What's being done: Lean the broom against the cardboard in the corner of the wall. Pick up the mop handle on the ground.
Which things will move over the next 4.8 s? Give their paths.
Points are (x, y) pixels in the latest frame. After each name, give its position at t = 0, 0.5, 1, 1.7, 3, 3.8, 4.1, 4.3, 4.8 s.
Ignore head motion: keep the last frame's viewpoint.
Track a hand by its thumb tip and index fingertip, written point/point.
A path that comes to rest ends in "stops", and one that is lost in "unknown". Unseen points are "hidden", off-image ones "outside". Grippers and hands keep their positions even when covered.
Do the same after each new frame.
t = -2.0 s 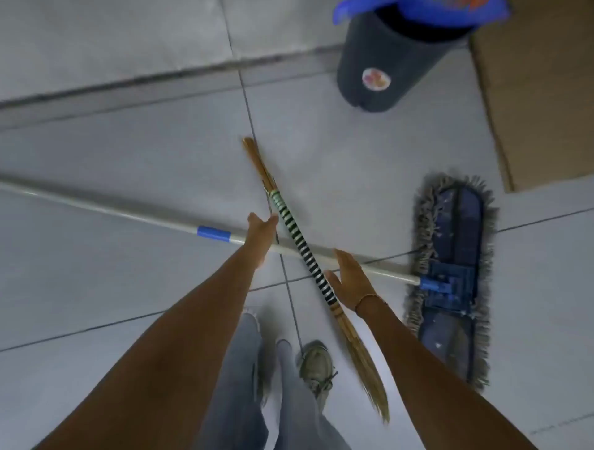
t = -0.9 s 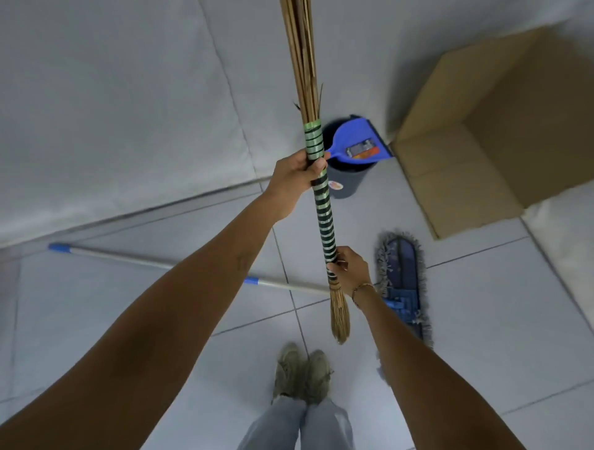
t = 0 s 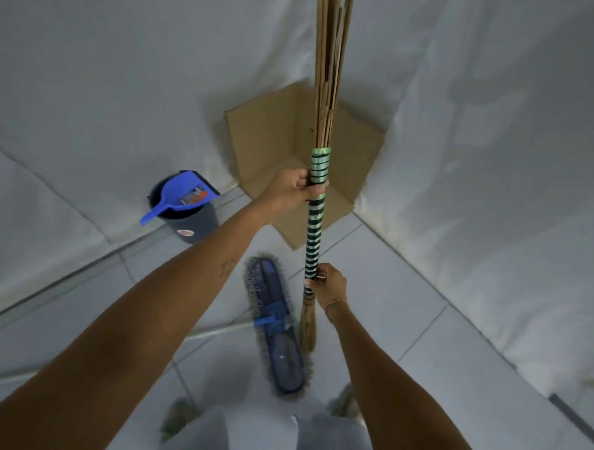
straw broom with green-black striped wrap: (316, 218) (408, 163) (374, 102) (324, 61) (297, 113) stops
left hand: (321, 190)/(322, 181) (447, 125)/(442, 118) (401, 54)/(396, 51) (336, 10)/(329, 13) (302, 81)/(297, 80) (298, 96)/(299, 99) (317, 142)/(310, 144) (337, 168)/(322, 164) (328, 283)/(323, 290)
right hand: (306, 284)/(312, 273) (402, 228)/(403, 217) (376, 152)/(378, 145) (331, 90)/(332, 87) (300, 119)/(300, 121) (332, 108)/(329, 111) (354, 142)/(347, 142) (363, 167)/(361, 173) (362, 242)/(358, 248)

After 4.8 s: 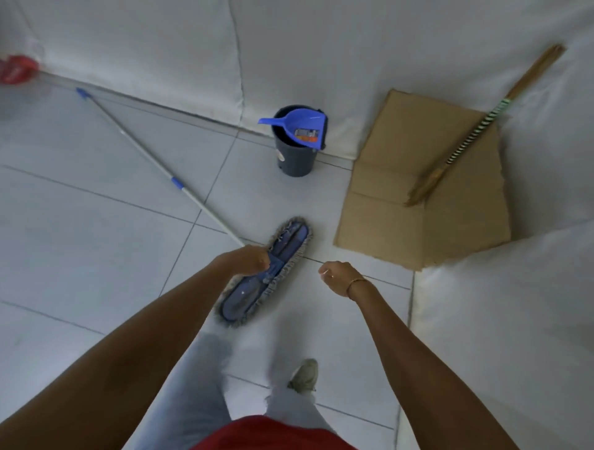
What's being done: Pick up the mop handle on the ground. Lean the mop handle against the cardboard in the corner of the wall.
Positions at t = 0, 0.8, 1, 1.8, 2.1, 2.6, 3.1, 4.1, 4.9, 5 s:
blue flat mop with long white handle: (177, 183) (177, 183) (177, 183) (177, 183) (176, 184) (158, 137) (148, 33) (249, 6) (401, 23) (416, 23)
left hand: (262, 264)/(260, 266) (48, 174)/(63, 178) (48, 137)/(60, 143) (137, 152)/(140, 152) (168, 171)/(164, 174) (141, 107)/(139, 102) outside outside outside outside
right hand: (326, 272)/(322, 274) (136, 197)/(140, 200) (130, 166)/(133, 171) (174, 163)/(173, 167) (187, 198)/(194, 198) (172, 166)/(177, 165) (162, 86)/(165, 82) (247, 69)/(250, 64) (377, 74)/(382, 79) (390, 73)/(395, 76)

